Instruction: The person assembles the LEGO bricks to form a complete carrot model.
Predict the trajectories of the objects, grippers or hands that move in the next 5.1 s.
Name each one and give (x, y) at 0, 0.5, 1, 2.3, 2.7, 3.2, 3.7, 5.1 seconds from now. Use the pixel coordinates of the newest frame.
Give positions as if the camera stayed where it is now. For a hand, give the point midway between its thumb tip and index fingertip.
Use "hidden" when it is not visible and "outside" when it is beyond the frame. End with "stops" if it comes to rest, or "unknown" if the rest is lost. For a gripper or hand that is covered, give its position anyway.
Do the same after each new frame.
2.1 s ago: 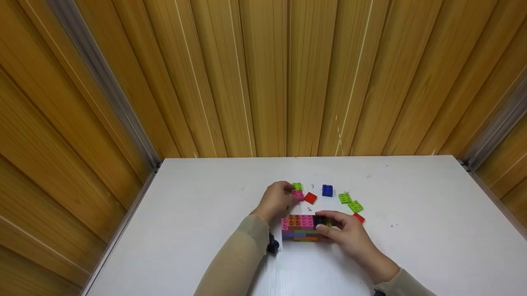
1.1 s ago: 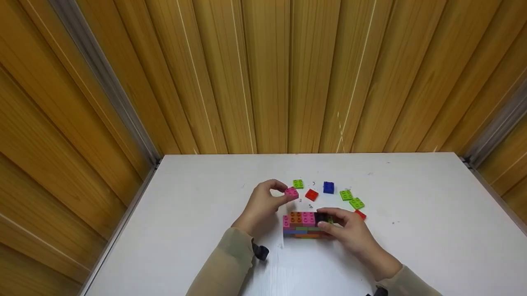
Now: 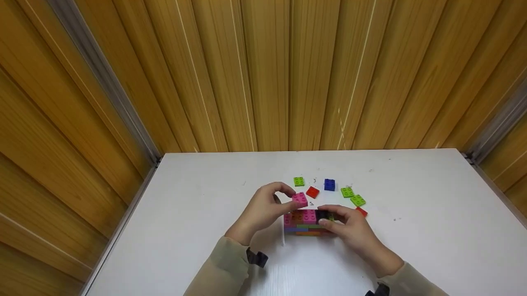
pink square LEGO brick: (300, 200) (303, 210) stops
left hand: (303, 203) (305, 211) (310, 213) stops
right hand: (322, 216) (323, 216) (322, 216) (322, 216) (322, 216) (322, 216) (332, 195) (335, 186)

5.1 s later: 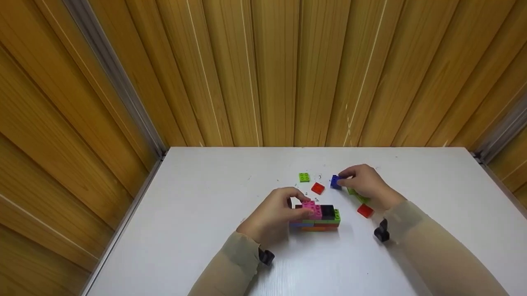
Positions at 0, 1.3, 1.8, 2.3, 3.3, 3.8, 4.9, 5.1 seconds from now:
blue square LEGO brick: (336, 182) (331, 196) (322, 207) stops
left hand: (316, 211) (316, 212) (316, 212) (316, 211) (316, 213) (314, 195) (306, 181) (305, 183)
right hand: (341, 182) (338, 197) (328, 207) (324, 208) stops

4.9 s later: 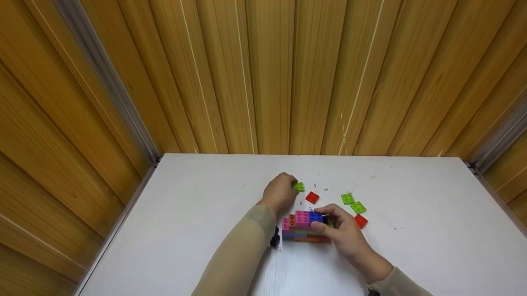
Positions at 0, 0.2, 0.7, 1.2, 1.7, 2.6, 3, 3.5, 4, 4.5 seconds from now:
lime green LEGO plate: (299, 187) (297, 187) (286, 189) (280, 191) (286, 208) (295, 213) stops
left hand: (301, 190) (300, 191) (293, 193) (287, 196) (295, 212) (307, 216) (308, 217) stops
right hand: (317, 219) (316, 219) (317, 218) (317, 218) (316, 218) (316, 219) (317, 219) (317, 219) (326, 213) (365, 202)

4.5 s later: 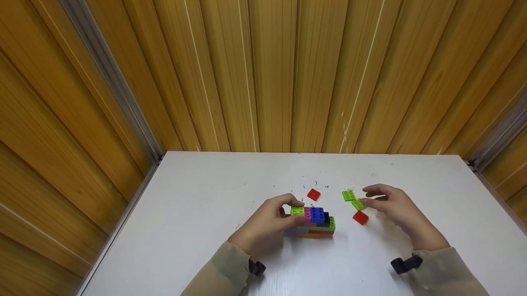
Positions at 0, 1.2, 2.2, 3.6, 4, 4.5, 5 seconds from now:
red LEGO plate: (361, 218) (359, 211) (342, 202) (324, 212) stops
right hand: (365, 199) (365, 217) (347, 207) (327, 217) (327, 218) (324, 216) (321, 218)

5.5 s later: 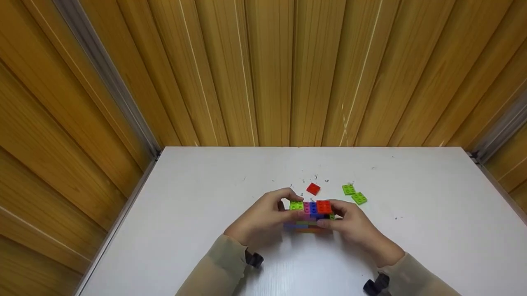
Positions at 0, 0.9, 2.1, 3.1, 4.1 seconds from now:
red LEGO plate: (313, 189) (313, 189) (309, 192) (303, 186) (310, 206)
left hand: (309, 211) (312, 192) (313, 196) (306, 190) (314, 212)

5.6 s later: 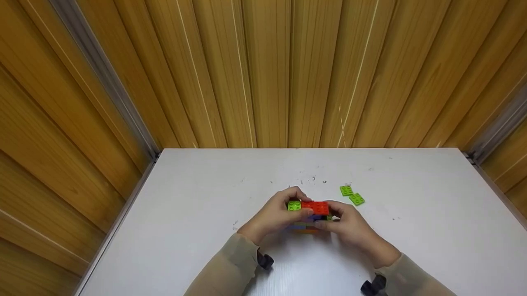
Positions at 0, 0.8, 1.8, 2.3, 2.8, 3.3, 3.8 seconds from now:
right hand: (317, 217) (317, 218) (324, 218) (360, 196) (363, 203) (363, 206) (357, 198)

